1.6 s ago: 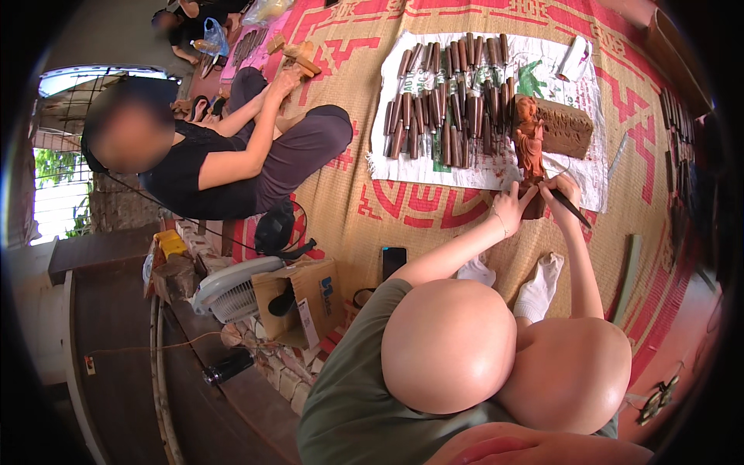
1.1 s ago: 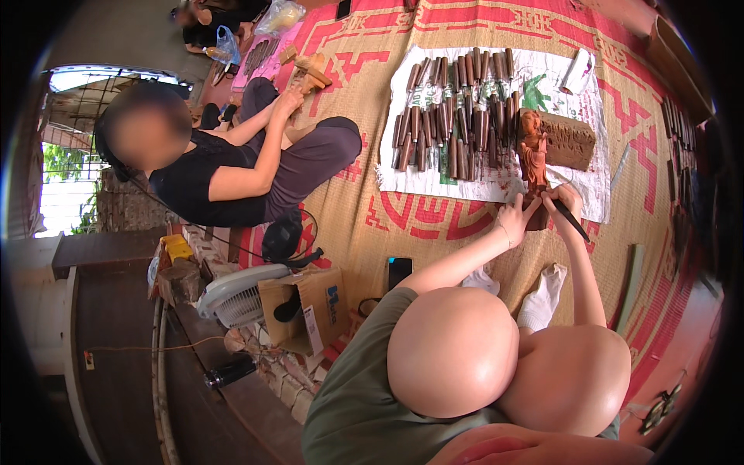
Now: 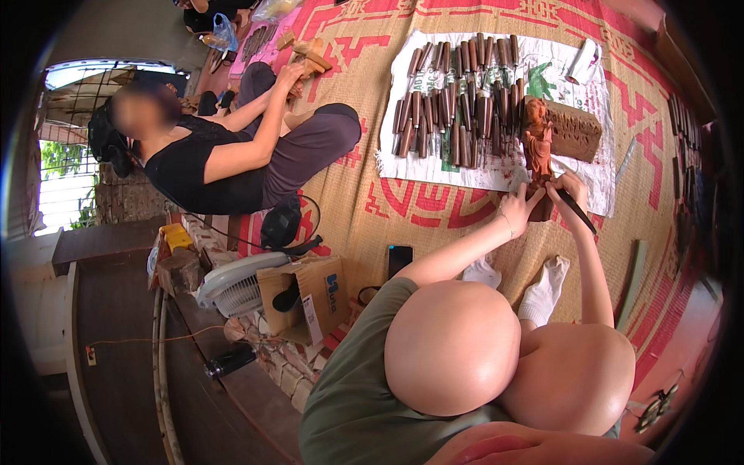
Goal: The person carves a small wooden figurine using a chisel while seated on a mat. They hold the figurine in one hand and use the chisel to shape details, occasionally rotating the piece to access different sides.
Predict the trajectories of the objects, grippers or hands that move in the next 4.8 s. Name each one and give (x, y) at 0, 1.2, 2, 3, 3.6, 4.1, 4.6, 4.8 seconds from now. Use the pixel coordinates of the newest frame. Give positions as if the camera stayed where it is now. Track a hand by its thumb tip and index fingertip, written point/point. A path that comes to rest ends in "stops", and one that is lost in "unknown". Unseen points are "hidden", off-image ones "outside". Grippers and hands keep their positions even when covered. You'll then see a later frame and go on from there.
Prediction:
long dark flat chisel: (574, 207) (572, 215) (572, 207) (570, 205) (577, 206) (570, 207) (563, 212) (558, 215)

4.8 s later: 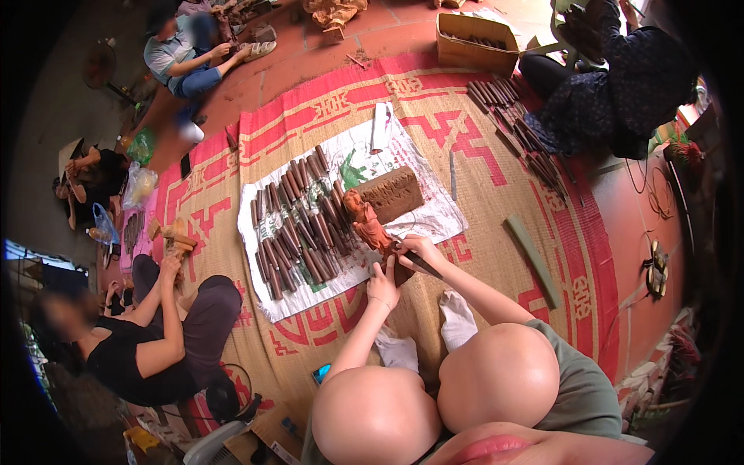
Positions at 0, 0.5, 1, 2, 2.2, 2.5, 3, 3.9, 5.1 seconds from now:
long dark flat chisel: (421, 263) (435, 248) (430, 250) (424, 249) (425, 248) (421, 248) (422, 246) (428, 248) (434, 244)

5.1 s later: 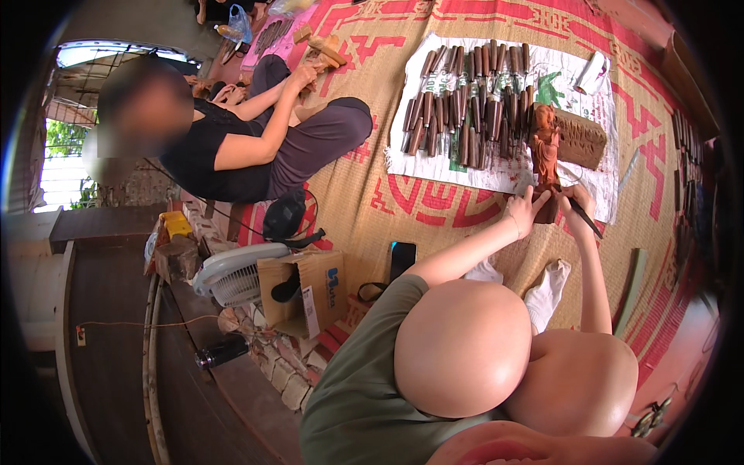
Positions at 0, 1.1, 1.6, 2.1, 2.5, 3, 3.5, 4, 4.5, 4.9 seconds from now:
long dark flat chisel: (582, 214) (579, 217) (569, 218) (568, 214) (565, 213) (565, 215) (568, 208) (570, 210) (575, 216) (574, 218)
right hand: (562, 196)/(567, 198) (561, 193)/(563, 192) (555, 195)/(559, 194) (552, 194)/(555, 193) (552, 195)/(556, 193) (550, 197)/(553, 196) (553, 190)/(557, 188) (552, 198)/(555, 198) (560, 193)/(563, 195) (558, 197)/(562, 202)

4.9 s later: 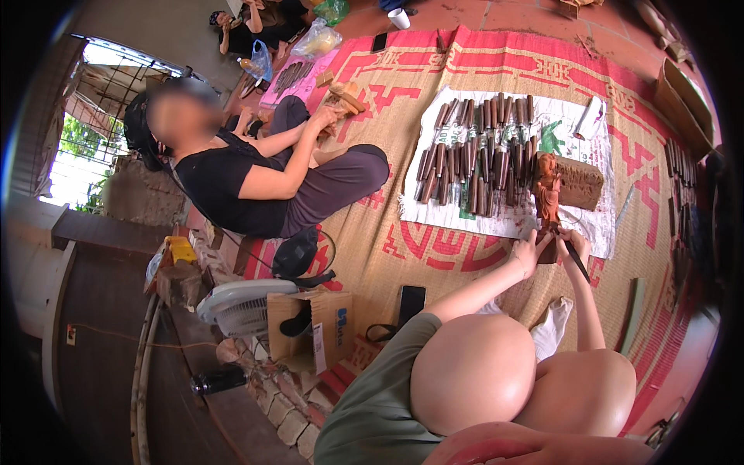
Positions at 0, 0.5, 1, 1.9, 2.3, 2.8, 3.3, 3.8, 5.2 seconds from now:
reddish carved wooden figurine: (548, 207) (546, 205) (548, 205) (544, 208) (528, 207) (522, 209) (522, 201) (549, 208) (555, 211)
long dark flat chisel: (575, 256) (579, 258) (592, 262) (592, 271) (588, 274) (580, 273) (578, 275) (590, 277) (594, 257)
left hand: (532, 259)/(549, 229) (531, 261)/(547, 231) (544, 266)/(553, 231) (543, 265)/(538, 234) (520, 259)/(516, 228) (523, 263)/(510, 219) (531, 248)/(509, 225) (549, 257)/(531, 223) (556, 259)/(540, 217)
right hand: (560, 238)/(565, 242) (562, 237)/(564, 239) (579, 246)/(580, 247) (577, 251)/(578, 261) (573, 256)/(574, 263) (565, 258)/(569, 260) (563, 260)/(567, 263) (576, 260)/(578, 262) (576, 246)/(576, 249)

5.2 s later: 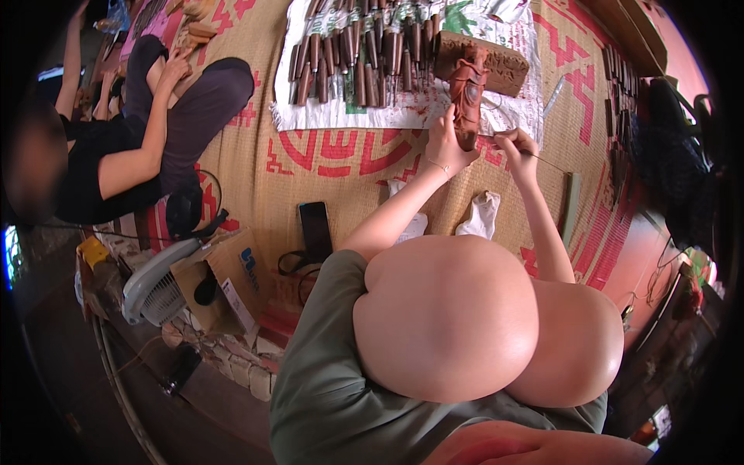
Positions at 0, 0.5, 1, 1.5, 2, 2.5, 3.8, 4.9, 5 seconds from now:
long dark flat chisel: (523, 150) (508, 141) (506, 145) (501, 149) (517, 154) (511, 148) (516, 160) (501, 165) (501, 167)
left hand: (474, 150)/(450, 104) (476, 155)/(446, 108) (475, 160)/(441, 124) (471, 157)/(433, 122) (471, 155)/(434, 122) (469, 153)/(431, 120) (469, 152)/(436, 123) (466, 153)/(431, 120) (465, 153)/(430, 120)
right hand: (500, 137)/(500, 140) (484, 124)/(489, 124) (488, 132)/(491, 136) (489, 132)/(491, 138) (503, 136)/(502, 143) (496, 131)/(496, 137) (497, 142)/(496, 147) (489, 147)/(488, 150) (489, 149)/(488, 152)

